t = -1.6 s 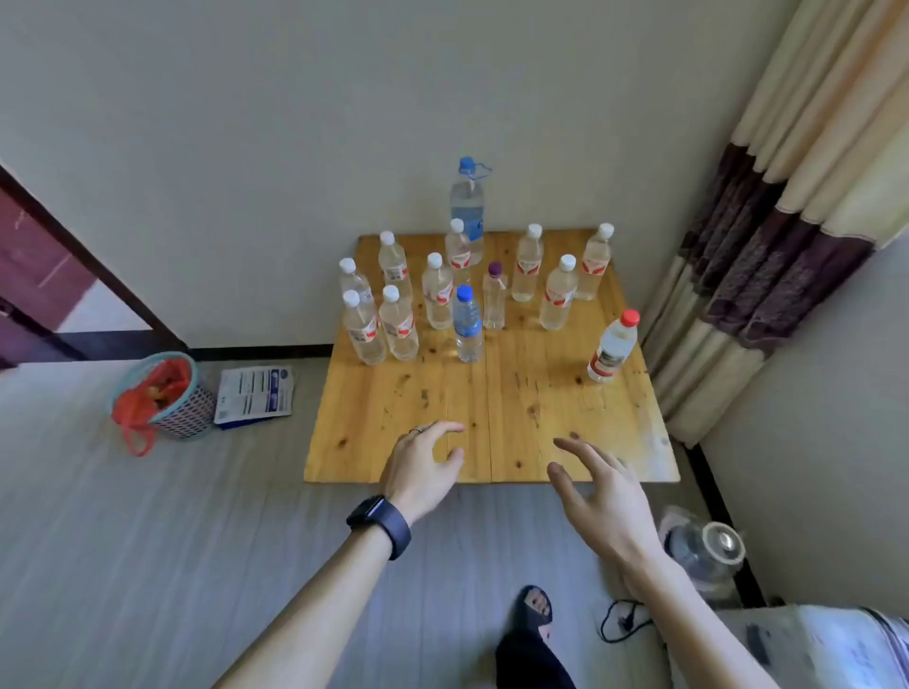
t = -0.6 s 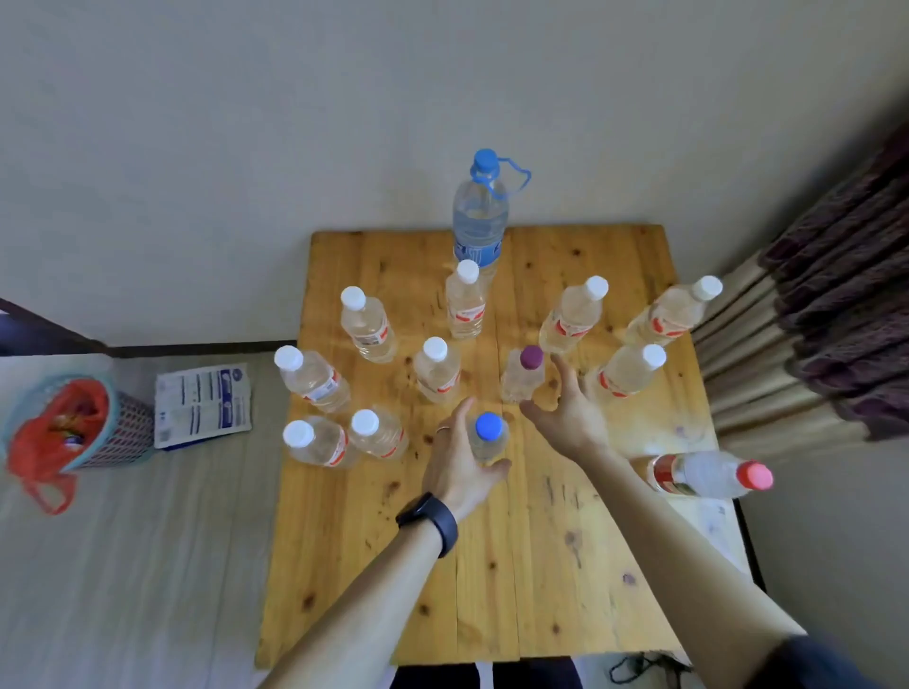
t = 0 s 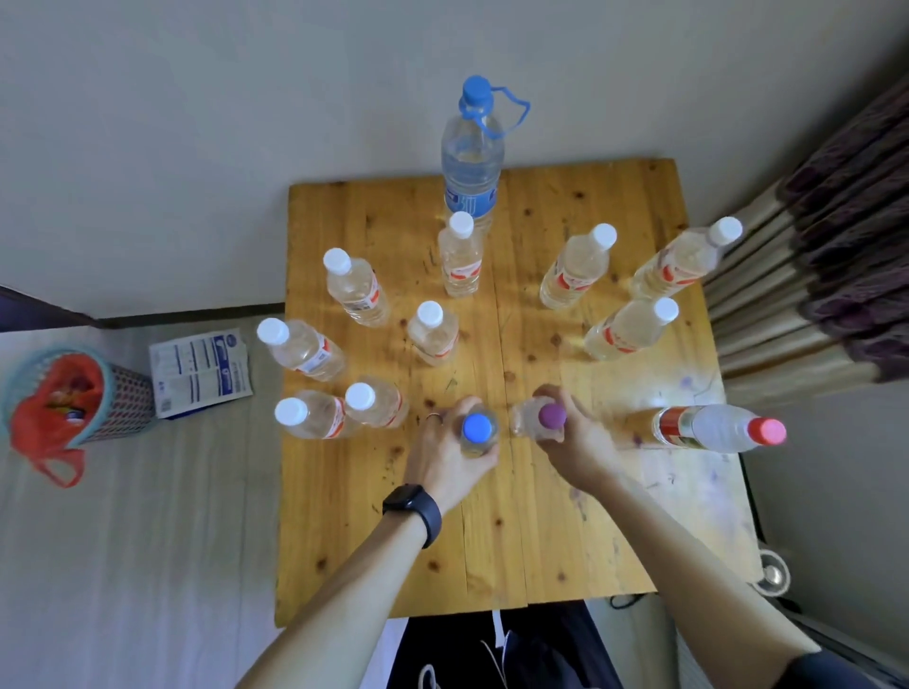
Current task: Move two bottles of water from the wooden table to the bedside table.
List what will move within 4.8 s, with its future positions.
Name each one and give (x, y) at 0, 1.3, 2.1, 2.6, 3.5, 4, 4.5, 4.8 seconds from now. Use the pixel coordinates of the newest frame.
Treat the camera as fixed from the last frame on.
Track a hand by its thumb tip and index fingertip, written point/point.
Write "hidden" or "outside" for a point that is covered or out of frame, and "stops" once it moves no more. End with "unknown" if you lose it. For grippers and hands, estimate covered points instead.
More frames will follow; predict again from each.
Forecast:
small blue-capped water bottle: (476, 430) (604, 555) outside hidden hidden hidden hidden hidden
purple-capped clear bottle: (537, 418) (686, 647) outside hidden hidden hidden hidden hidden
left hand: (500, 446)/(482, 402) (634, 606)/(639, 552) outside unknown
right hand: (542, 436)/(539, 395) (660, 664)/(713, 635) outside unknown

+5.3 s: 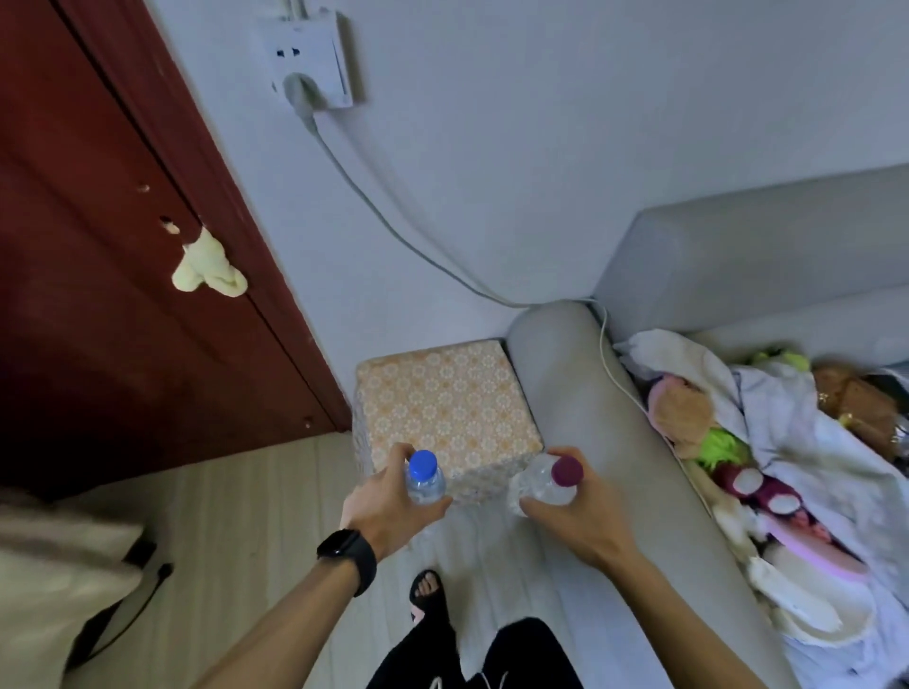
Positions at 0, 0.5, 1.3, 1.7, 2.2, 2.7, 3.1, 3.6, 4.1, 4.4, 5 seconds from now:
small blue-capped water bottle: (425, 480) (459, 389) (471, 392) (475, 373) (471, 317) (472, 318) (473, 320) (473, 320) (473, 320) hidden hidden
purple-capped clear bottle: (544, 483) (539, 381) (514, 390) (508, 373) (494, 317) (495, 314) (494, 314) (494, 314) (494, 314) hidden hidden
left hand: (452, 492)/(414, 459) (479, 391)/(451, 377) (493, 400)/(461, 385) (489, 380)/(469, 367) (484, 325)/(468, 316) (486, 324)/(464, 316) (482, 338)/(456, 323) (466, 320)/(445, 319) (346, 467)/(312, 474) outside unknown
right hand: (523, 504)/(545, 467) (527, 398)/(532, 369) (502, 401)/(519, 376) (498, 379)/(506, 375) (483, 320)/(491, 319) (484, 319)/(491, 315) (494, 331)/(504, 318) (508, 308)/(501, 298) (402, 384)/(386, 383) (297, 623)/(265, 626) unknown

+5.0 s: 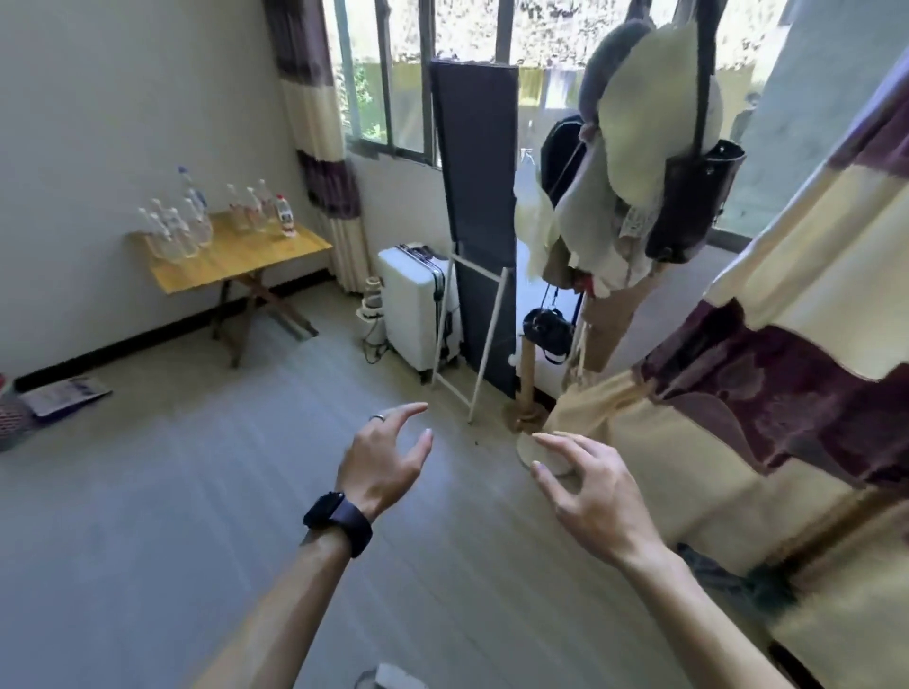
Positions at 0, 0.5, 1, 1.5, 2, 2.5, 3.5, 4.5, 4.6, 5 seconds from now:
left hand: (429, 431)/(426, 404) (382, 274)/(377, 256) (292, 194)/(282, 179) (271, 174)/(264, 167) (246, 169)/(239, 163) (239, 173)/(237, 170) (255, 198)/(242, 195) (260, 212)/(249, 209) stops
right hand: (534, 470)/(533, 439) (457, 245)/(452, 228) (359, 177)/(354, 166) (317, 160)/(313, 151) (288, 162)/(285, 157) (272, 171)/(273, 169) (272, 201)/(286, 196) (280, 214)/(278, 211) (274, 214)/(283, 211) (269, 214)/(272, 209)

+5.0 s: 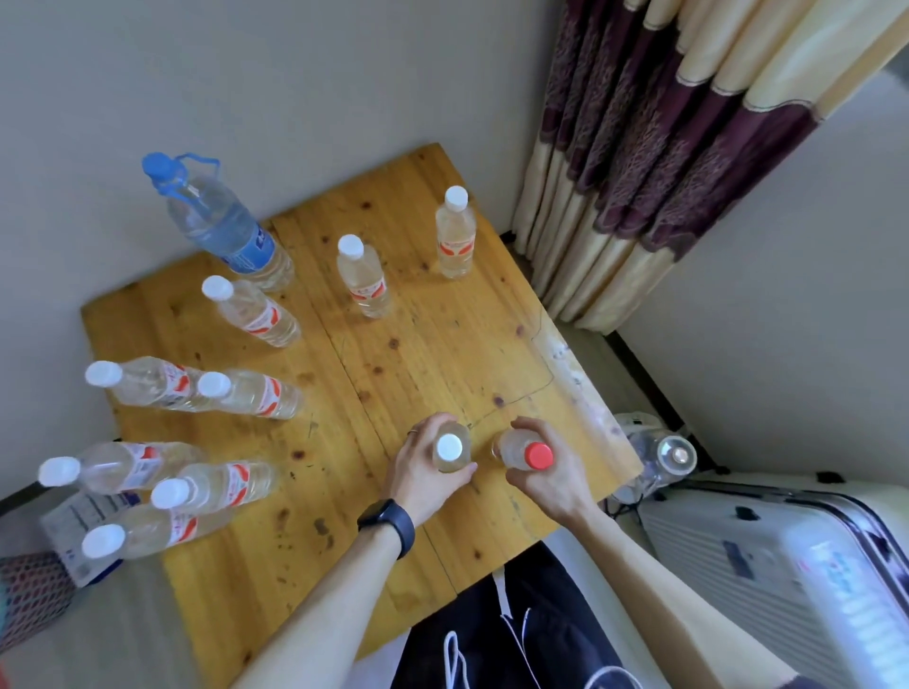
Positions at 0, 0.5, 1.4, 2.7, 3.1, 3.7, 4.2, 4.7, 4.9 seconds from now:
red-capped water bottle: (521, 450) (530, 450) outside hidden hidden hidden hidden hidden hidden
white-capped water bottle with red label: (450, 446) (455, 441) outside hidden hidden hidden hidden hidden hidden
left hand: (477, 465)/(455, 419) (479, 461)/(464, 418) outside unknown
right hand: (512, 479)/(515, 424) (507, 464)/(534, 427) outside unknown

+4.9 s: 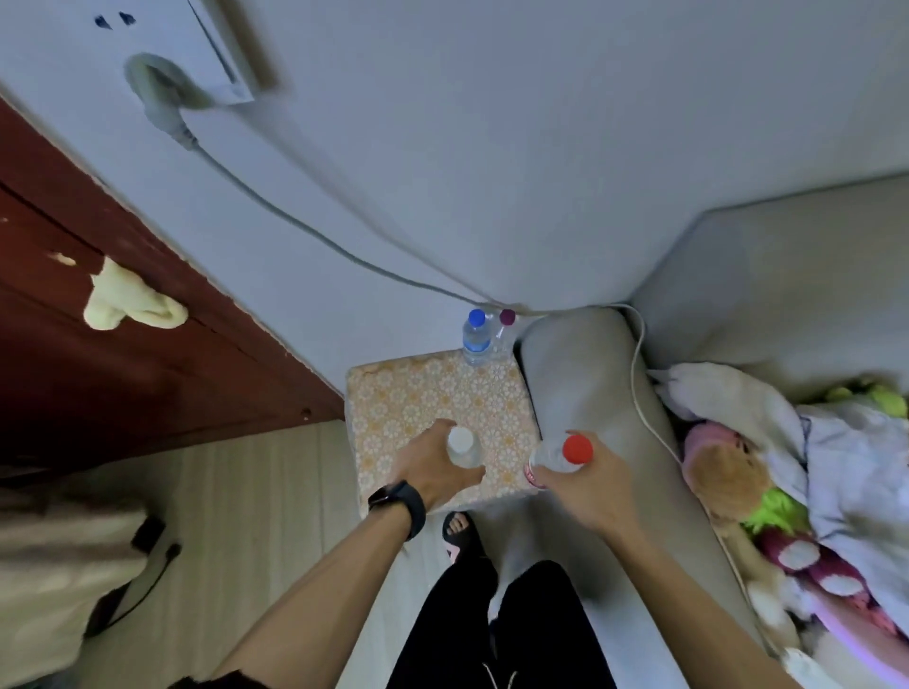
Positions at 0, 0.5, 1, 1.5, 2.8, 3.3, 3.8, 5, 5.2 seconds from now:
red-capped water bottle: (557, 459) (524, 395) (525, 396) (518, 361) (513, 348) (514, 351) (514, 351) hidden hidden
white-capped water bottle with red label: (463, 450) (487, 393) (488, 396) (488, 362) (484, 352) (485, 356) (485, 356) hidden hidden
left hand: (488, 466)/(461, 429) (504, 410)/(482, 385) (505, 414)/(477, 384) (500, 375)/(477, 356) (496, 367)/(470, 348) (500, 377)/(468, 352) (471, 377)/(456, 356) outside unknown
right hand: (535, 469)/(559, 442) (509, 410)/(523, 383) (511, 409)/(533, 385) (503, 371)/(516, 354) (504, 362)/(510, 343) (511, 373)/(519, 337) (521, 368)/(515, 355) outside unknown

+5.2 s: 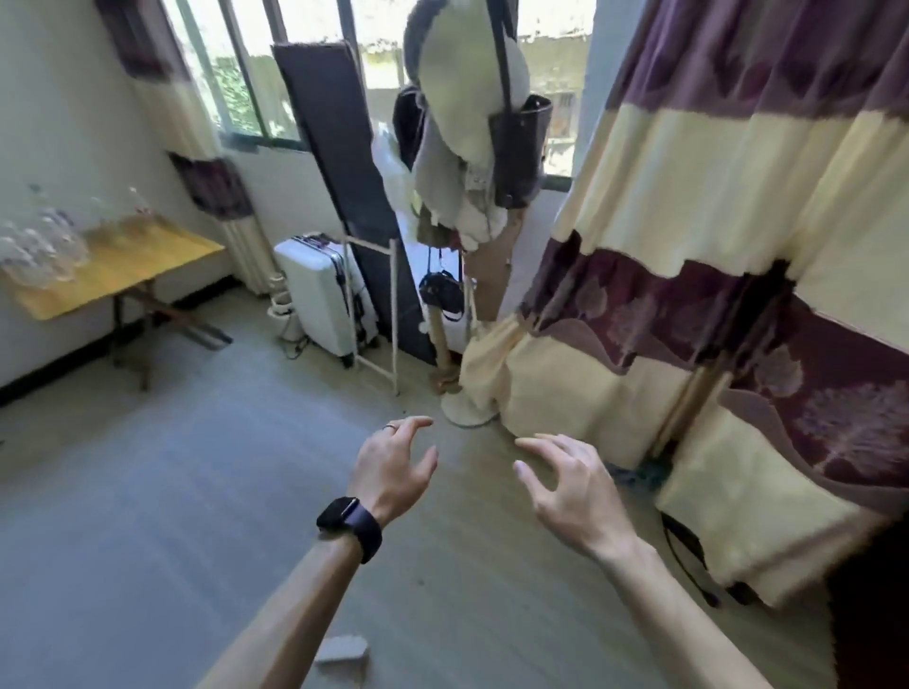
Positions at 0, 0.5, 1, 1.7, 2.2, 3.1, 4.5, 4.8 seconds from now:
left hand: (438, 450)/(429, 422) (271, 285)/(264, 267) (216, 208)/(204, 195) (99, 186)/(89, 179) (60, 189)/(50, 182) (14, 224)/(9, 222) (25, 250)/(22, 241) (18, 260)/(24, 252)
right hand: (517, 468)/(517, 448) (351, 268)/(352, 254) (281, 183)/(275, 173) (163, 168)/(158, 160) (114, 167)/(109, 161) (57, 208)/(59, 207) (40, 245)/(44, 238) (44, 254)/(57, 246)

